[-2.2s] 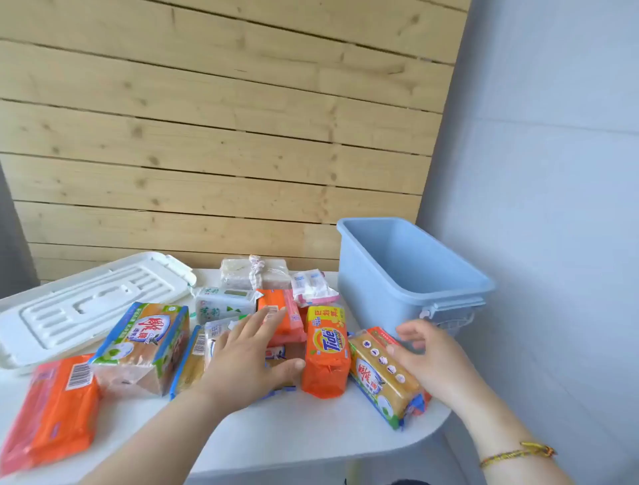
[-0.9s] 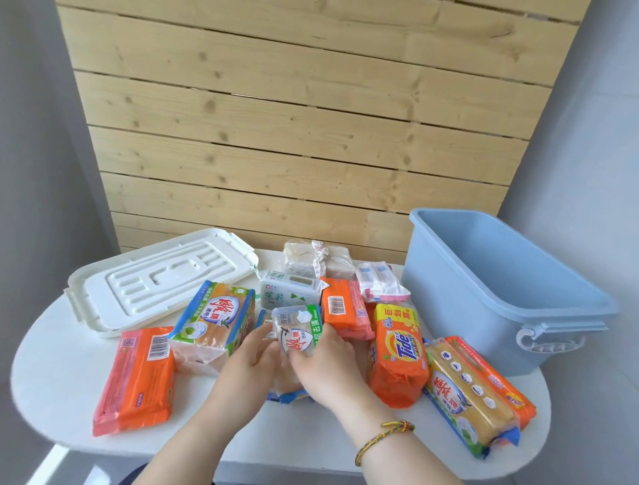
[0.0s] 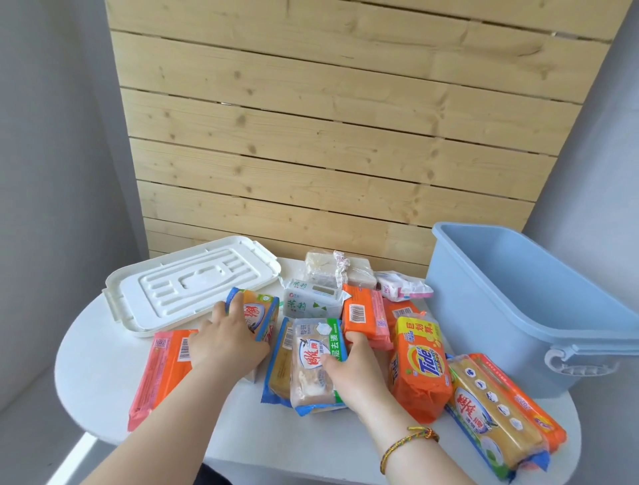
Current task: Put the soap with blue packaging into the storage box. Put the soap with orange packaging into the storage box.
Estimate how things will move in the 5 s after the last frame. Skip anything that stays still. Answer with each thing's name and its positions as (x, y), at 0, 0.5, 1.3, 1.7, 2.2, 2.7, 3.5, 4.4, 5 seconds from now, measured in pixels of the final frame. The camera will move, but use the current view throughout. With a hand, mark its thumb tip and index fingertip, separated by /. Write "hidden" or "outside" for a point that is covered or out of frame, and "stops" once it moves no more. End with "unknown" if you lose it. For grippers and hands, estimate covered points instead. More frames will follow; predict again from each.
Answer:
thick soap pack with blue and green wrapper: (248, 325) (269, 287) (494, 208) (505, 261) (481, 292) (493, 297) (512, 287) stops
orange Tide soap pack: (420, 366) (420, 366) (420, 366) (420, 366) (420, 366) (420, 366) (420, 366) (413, 366) (415, 342)
pale soap in clear, green and blue wrapper: (318, 362) (306, 341) stops
left hand: (266, 334)/(240, 285) (282, 319)/(263, 223) (447, 203)/(406, 175) (478, 261)/(471, 243) (489, 276)/(491, 253) (494, 275)/(495, 255) (496, 267)/(486, 267) (373, 398)/(350, 371) (372, 363)/(355, 320)
right hand: (321, 352)/(333, 335) (290, 324)/(288, 242) (496, 244)/(494, 181) (515, 278)/(503, 241) (497, 315)/(479, 281) (511, 320)/(501, 282) (525, 285)/(534, 273) (391, 354)/(436, 317) (404, 332)/(443, 304)

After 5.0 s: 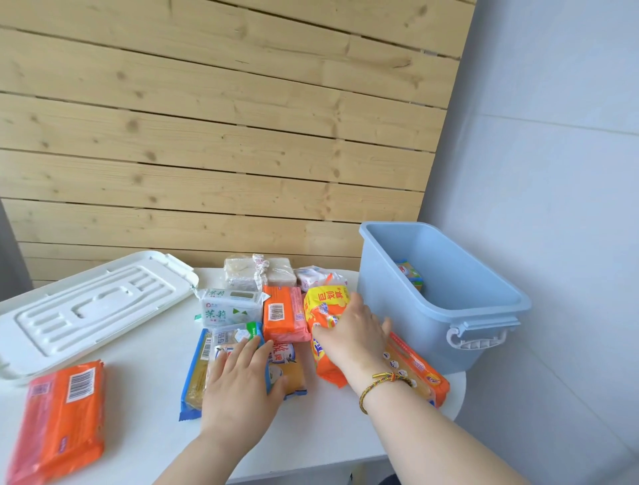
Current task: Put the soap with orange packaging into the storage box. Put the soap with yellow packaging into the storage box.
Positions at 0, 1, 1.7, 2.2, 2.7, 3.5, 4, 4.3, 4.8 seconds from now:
orange Tide soap pack: (329, 328) (433, 282) (410, 312) (410, 306) (421, 296) (428, 293) stops
yellow and orange soap pair: (414, 372) (414, 372) (414, 372) (414, 372) (414, 372) (390, 376) (380, 380) (381, 383) (379, 371)
left hand: (288, 355)/(270, 319) (405, 280)/(402, 269) (405, 277)/(407, 261) (412, 275)/(406, 268) (404, 268)/(398, 263) (284, 359)/(275, 342) (287, 353)/(267, 319) (288, 351)/(265, 317) (298, 330)/(291, 303)
right hand: (317, 321)/(350, 290) (432, 278)/(417, 242) (414, 303)/(384, 281) (400, 306)/(384, 271) (422, 286)/(415, 263) (378, 381)/(396, 340) (373, 389)/(379, 338) (374, 398)/(369, 326) (372, 396)/(380, 319)

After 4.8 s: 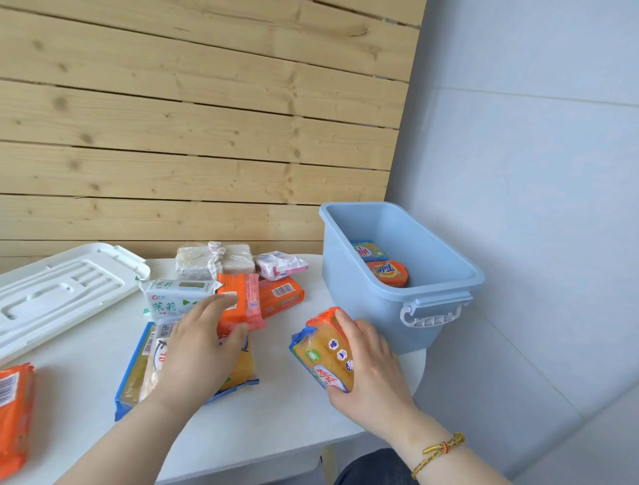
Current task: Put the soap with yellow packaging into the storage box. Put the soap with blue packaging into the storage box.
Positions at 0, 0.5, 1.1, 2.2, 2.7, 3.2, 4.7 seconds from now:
yellow and orange soap pair: (332, 355) (466, 228) (391, 288) (361, 326) (359, 325) (356, 325) (362, 303)
pale soap in clear, green and blue wrapper: (170, 355) (170, 355) (170, 355) (170, 355) (170, 355) (170, 355) (189, 357)
left hand: (242, 318)/(237, 289) (369, 251)/(344, 257) (337, 275)/(346, 273) (336, 278)/(347, 267) unknown
right hand: (323, 381)/(329, 302) (455, 269)/(504, 161) (397, 301)/(355, 244) (361, 331)/(329, 294) unknown

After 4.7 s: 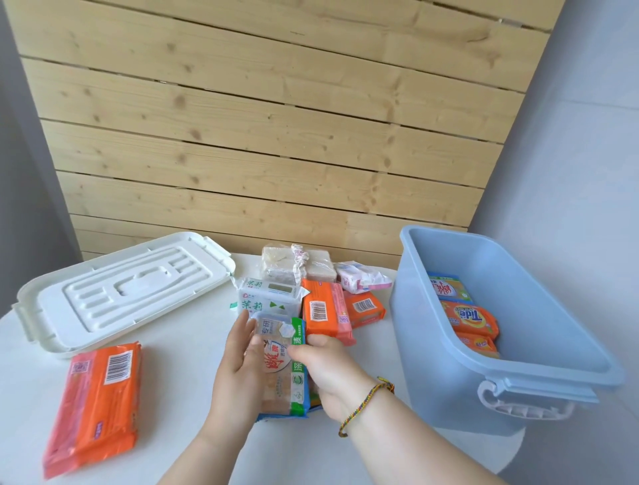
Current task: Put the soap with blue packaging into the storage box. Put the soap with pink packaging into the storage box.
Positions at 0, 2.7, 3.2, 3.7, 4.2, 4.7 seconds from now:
pale soap in clear, green and blue wrapper: (280, 365) (497, 358) stops
left hand: (256, 328)/(250, 296) (450, 307)/(461, 259) (443, 294)/(440, 252) (270, 335)/(279, 313) (272, 359)/(245, 323) (277, 352)/(245, 320)
right hand: (285, 350)/(272, 340) (444, 350)/(429, 324) (465, 312)/(448, 308) (416, 290)/(421, 292) (310, 304)/(332, 308) (311, 302)/(331, 299)

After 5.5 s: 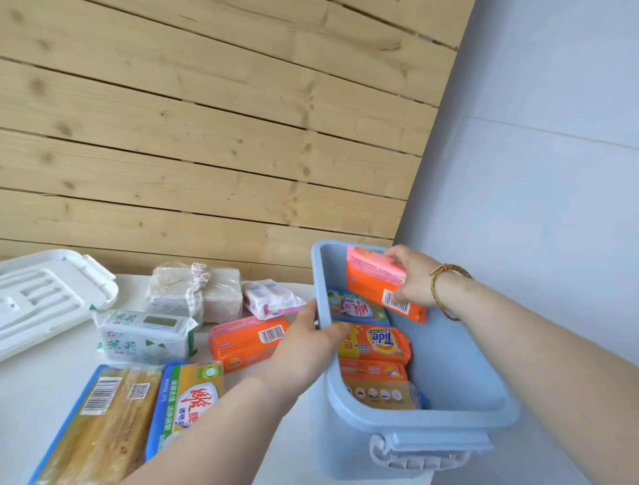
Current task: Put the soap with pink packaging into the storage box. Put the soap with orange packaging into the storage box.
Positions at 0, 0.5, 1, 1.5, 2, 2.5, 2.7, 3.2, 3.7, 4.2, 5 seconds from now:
pink and orange soap pack: (385, 284) (347, 280) (347, 280) (350, 283) (343, 276) stops
orange soap pack: (251, 340) (251, 340) (251, 340) (251, 340) (251, 340) (229, 336) (231, 332) (228, 323) (269, 238) (359, 297) (353, 291)
left hand: (343, 319)/(344, 302) (337, 323)/(348, 298) (341, 321)/(348, 295) (327, 320)/(320, 295) (141, 392)/(145, 369) (145, 386)/(145, 350) (145, 386)/(147, 350) (145, 384)/(149, 349) (170, 379)/(176, 344) (350, 335)/(347, 312) (342, 336)/(349, 314)
right hand: (388, 296)/(379, 258) (350, 281)/(340, 257) (348, 273)/(346, 258) (351, 283)/(351, 258) (222, 333)/(205, 322) (240, 330)/(230, 302) (242, 337)/(233, 303) (246, 339)/(241, 322) (287, 247)/(291, 198) (364, 295)/(347, 266) (345, 293)/(353, 268)

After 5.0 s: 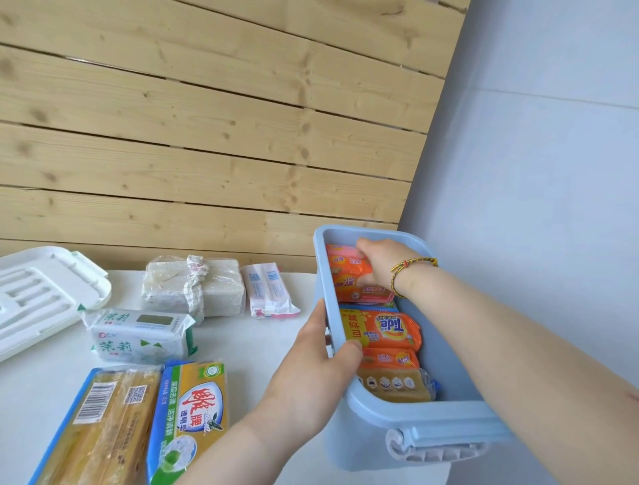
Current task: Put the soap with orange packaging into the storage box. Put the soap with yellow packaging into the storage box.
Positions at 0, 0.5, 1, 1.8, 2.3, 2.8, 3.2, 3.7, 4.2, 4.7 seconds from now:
yellow soap with blue-edged wrapper: (192, 420) (192, 420) (192, 420) (180, 422) (190, 395) (425, 270) (368, 306) (361, 296) (362, 297) (368, 298)
left hand: (352, 330)/(360, 308) (355, 327)/(350, 290) (126, 415)/(143, 376) (139, 454)/(93, 398) (126, 415)/(94, 363) (371, 334)/(338, 290) (355, 353)/(372, 313) (349, 354)/(346, 283) (352, 358)/(363, 306) (354, 342)/(341, 280)
right hand: (352, 282)/(358, 255) (360, 271)/(362, 247) (256, 288)/(242, 287) (189, 394)/(202, 378) (197, 359)/(226, 296) (419, 268)/(412, 213) (373, 308)/(340, 276) (358, 292)/(331, 262) (359, 298)/(333, 262) (356, 292)/(350, 247)

